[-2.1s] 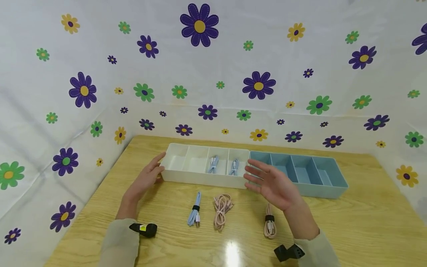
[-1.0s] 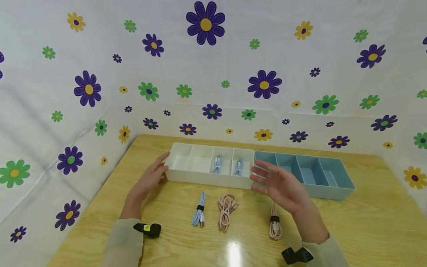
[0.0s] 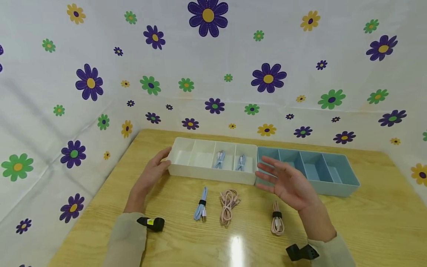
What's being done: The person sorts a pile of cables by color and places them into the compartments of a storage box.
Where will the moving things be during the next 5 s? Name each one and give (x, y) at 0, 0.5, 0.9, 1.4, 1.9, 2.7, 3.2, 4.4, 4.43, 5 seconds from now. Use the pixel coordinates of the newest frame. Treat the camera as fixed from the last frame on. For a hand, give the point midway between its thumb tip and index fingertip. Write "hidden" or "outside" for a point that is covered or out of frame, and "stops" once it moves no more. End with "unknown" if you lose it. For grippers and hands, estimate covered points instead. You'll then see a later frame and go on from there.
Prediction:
right hand: (258, 159) (256, 161) (255, 161) (246, 166) (223, 177) (199, 178) (192, 192) (192, 199) stops

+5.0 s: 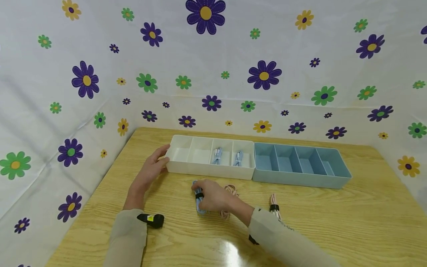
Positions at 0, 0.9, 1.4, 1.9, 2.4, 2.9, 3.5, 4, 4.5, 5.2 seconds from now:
light blue cable with black strap: (199, 197) (197, 191) (197, 191) (194, 186) (195, 175) (199, 168) (202, 160) (205, 154) (206, 151) (207, 147)
right hand: (192, 193) (191, 187) (191, 188) (188, 184) (190, 172) (195, 159) (200, 148) (202, 143) (204, 141) (205, 137)

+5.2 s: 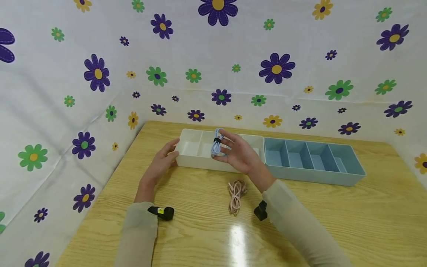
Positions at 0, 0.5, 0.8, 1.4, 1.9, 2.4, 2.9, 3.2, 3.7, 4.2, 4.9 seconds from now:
light blue cable with black strap: (217, 142) (216, 143) (216, 142) (218, 140) (214, 139) (210, 139) (206, 141) (204, 144) (204, 144) (204, 145) (205, 148)
right hand: (215, 132) (214, 133) (213, 132) (217, 128) (216, 126) (212, 126) (205, 126) (203, 130) (202, 131) stops

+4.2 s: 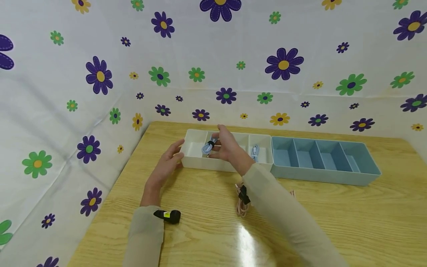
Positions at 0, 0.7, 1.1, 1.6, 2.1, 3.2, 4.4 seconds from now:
right hand: (207, 131) (205, 133) (204, 133) (203, 133) (203, 134) (205, 133) (227, 139)

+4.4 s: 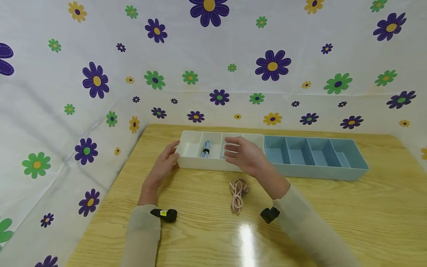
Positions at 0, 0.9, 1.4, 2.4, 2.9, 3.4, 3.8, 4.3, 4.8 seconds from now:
right hand: (220, 139) (257, 145) (264, 148) (250, 166) (233, 178) (231, 190) (226, 191) (224, 186) (222, 188)

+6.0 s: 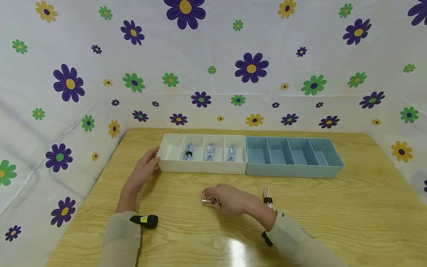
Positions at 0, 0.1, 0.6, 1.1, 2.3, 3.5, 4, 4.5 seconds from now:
knotted pink cable bundle: (213, 200) (214, 200) (217, 202) (219, 192) (224, 175) (243, 157) (251, 152) (256, 152)
right hand: (205, 196) (205, 196) (209, 195) (212, 183) (224, 167) (239, 153) (247, 149) (251, 150)

